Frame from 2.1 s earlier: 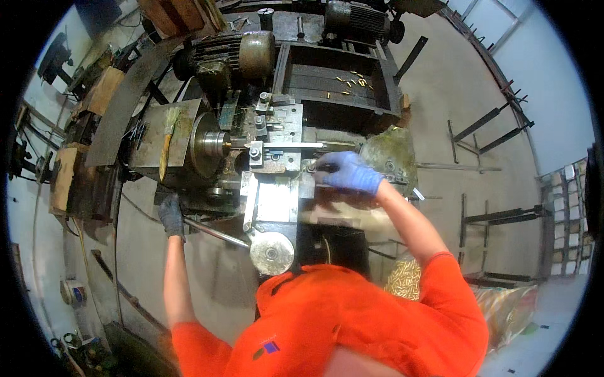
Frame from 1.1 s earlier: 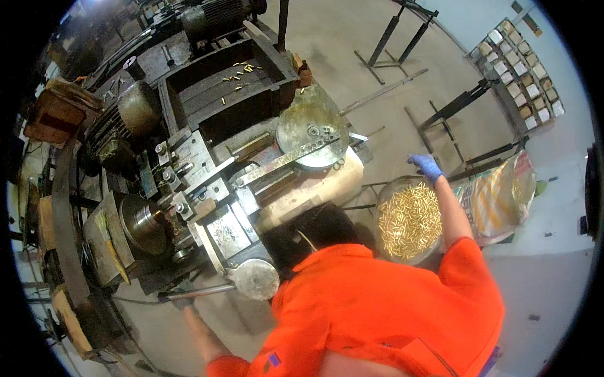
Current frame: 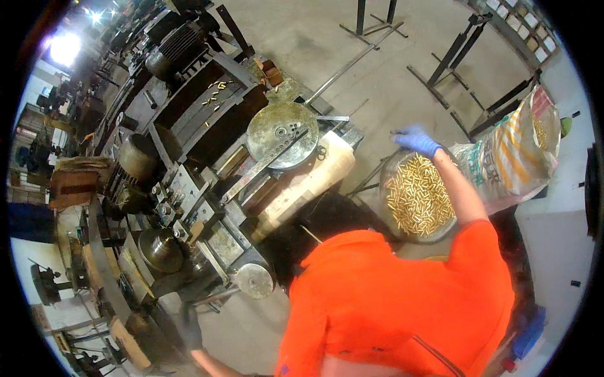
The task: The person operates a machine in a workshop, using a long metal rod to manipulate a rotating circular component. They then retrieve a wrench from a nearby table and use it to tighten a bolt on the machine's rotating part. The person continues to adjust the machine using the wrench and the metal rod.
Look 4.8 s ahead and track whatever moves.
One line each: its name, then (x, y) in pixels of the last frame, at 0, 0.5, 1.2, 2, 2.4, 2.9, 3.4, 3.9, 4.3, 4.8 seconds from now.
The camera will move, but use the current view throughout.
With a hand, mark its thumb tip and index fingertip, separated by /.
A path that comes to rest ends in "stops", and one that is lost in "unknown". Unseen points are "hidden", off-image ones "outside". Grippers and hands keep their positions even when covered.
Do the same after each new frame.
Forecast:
long steel lever rod: (176, 353) (176, 353) (176, 353) (178, 357) (184, 349) (189, 339) (183, 342) (183, 342) hidden hidden
small brass piece: (172, 235) (172, 235) (172, 235) (172, 235) (175, 211) (182, 179) (192, 145) (212, 109) (214, 113) (216, 119)
left hand: (193, 308)/(186, 300) (263, 215)/(259, 200) (300, 217)/(297, 205) (187, 352)/(183, 351) (200, 364)/(212, 366) (222, 353)/(230, 359) (224, 350)/(216, 361) (213, 286)/(210, 284) (217, 293)/(216, 290) (219, 292)/(220, 290)
right hand: (394, 135)/(394, 135) (364, 133)/(348, 138) (329, 116)/(310, 123) (308, 118)/(307, 113) (180, 249)/(181, 229) (176, 248)/(176, 234) (186, 157)/(203, 141) (207, 117)/(221, 108) (212, 124)/(227, 116) (213, 125)/(226, 119)

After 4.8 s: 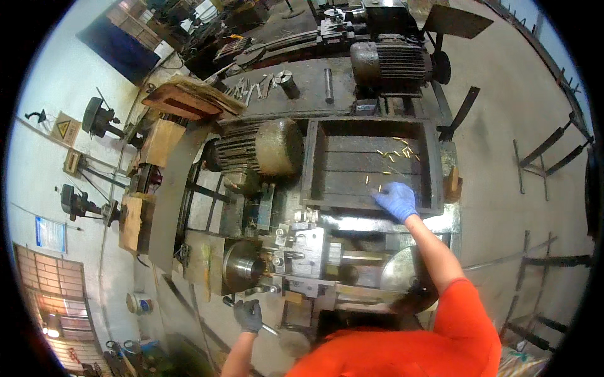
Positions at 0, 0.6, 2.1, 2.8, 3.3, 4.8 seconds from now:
left hand: (256, 305)/(257, 303) (254, 304)/(255, 301) (252, 301)/(251, 298) (259, 304)/(259, 299) (242, 313)/(242, 307) (199, 362)/(200, 361)
right hand: (373, 193)/(386, 194) (376, 192)/(386, 194) (451, 273)/(438, 266) (453, 290)/(439, 278) (454, 290)/(447, 278) (200, 330)/(206, 334)

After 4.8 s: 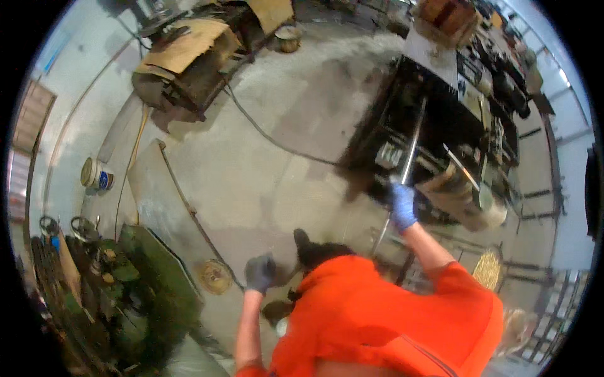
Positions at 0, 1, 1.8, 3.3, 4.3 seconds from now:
long steel lever rod: (408, 168) (422, 152) hidden hidden hidden
shiny open-end wrench: hidden hidden hidden (430, 20) (438, 35)
left hand: (273, 262)/(272, 259) (244, 136)/(247, 134) (297, 42)/(298, 44) (422, 24)/(425, 28) (421, 24)/(422, 27)
right hand: (391, 176)/(387, 185) (386, 192)/(398, 193) (345, 45)/(348, 53) (414, 12)/(419, 20) (434, 33)/(435, 41)

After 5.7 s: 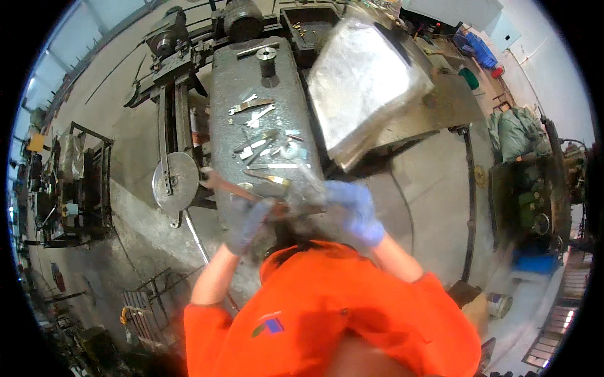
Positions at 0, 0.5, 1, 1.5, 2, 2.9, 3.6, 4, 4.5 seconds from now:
tarnished open-end wrench: (231, 188) (217, 155) (242, 154) (266, 153) (289, 153) (491, 164) (487, 110) (467, 80) (456, 85)
shiny open-end wrench: (311, 179) (443, 244) (427, 242) (417, 237) (471, 228) (507, 171) (499, 119) (493, 93) (471, 63)
left hand: (272, 199)/(279, 193) (238, 172)/(241, 162) (241, 133)/(230, 134) (247, 138)/(244, 134) (294, 162)/(290, 159) (495, 171)/(490, 175) (493, 115)/(490, 117) (473, 84)/(471, 88) (461, 87)/(459, 90)
right hand: (320, 212)/(315, 196) (433, 250)/(427, 246) (420, 244)/(411, 247) (404, 241)/(399, 244) (457, 234)/(452, 231) (517, 183)/(509, 175) (501, 123)/(499, 129) (495, 94)/(493, 100) (474, 64)/(474, 69)

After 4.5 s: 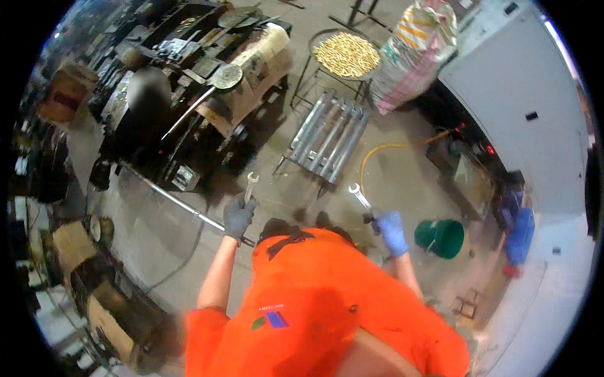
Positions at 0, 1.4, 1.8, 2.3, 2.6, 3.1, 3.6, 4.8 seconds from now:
tarnished open-end wrench: (250, 188) (215, 192) (194, 108) (196, 63) (194, 64) (191, 69) (228, 40) (237, 29)
shiny open-end wrench: (361, 198) (254, 37) (243, 4) (233, 3) outside outside outside (266, 23)
left hand: (253, 200)/(252, 202) (223, 197)/(222, 193) (200, 112)/(203, 115) (198, 62)/(202, 68) (196, 65)/(197, 67) (195, 69)/(194, 72) (229, 40)/(231, 44) (232, 29)/(229, 34)
right hand: (373, 209)/(366, 218) (260, 22)/(254, 39) (254, 3)/(250, 15) outside/(245, 10) outside/(240, 1) outside outside (266, 19)/(269, 26)

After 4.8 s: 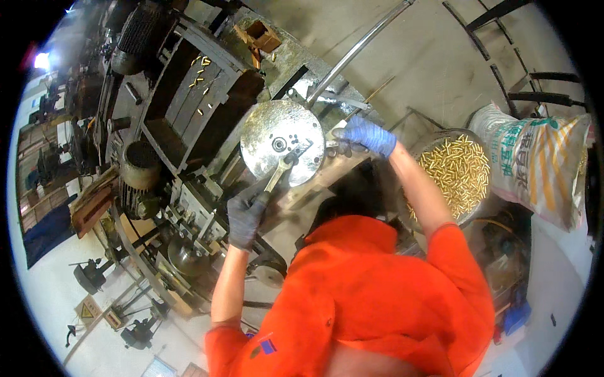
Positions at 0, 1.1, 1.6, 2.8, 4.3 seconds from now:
tarnished open-end wrench: (277, 175) (277, 152) (277, 145) (274, 139) (274, 137)
shiny open-end wrench: (332, 144) (346, 149) (339, 160) (306, 16) (325, 127)
left hand: (266, 196)/(264, 186) (284, 163)/(281, 152) (290, 166)/(283, 157) (298, 154)/(294, 143) (299, 145)/(293, 143)
right hand: (334, 136)/(339, 147) (360, 152)/(358, 165) (349, 167)/(348, 170) (306, 31)/(305, 42) (331, 118)/(315, 121)

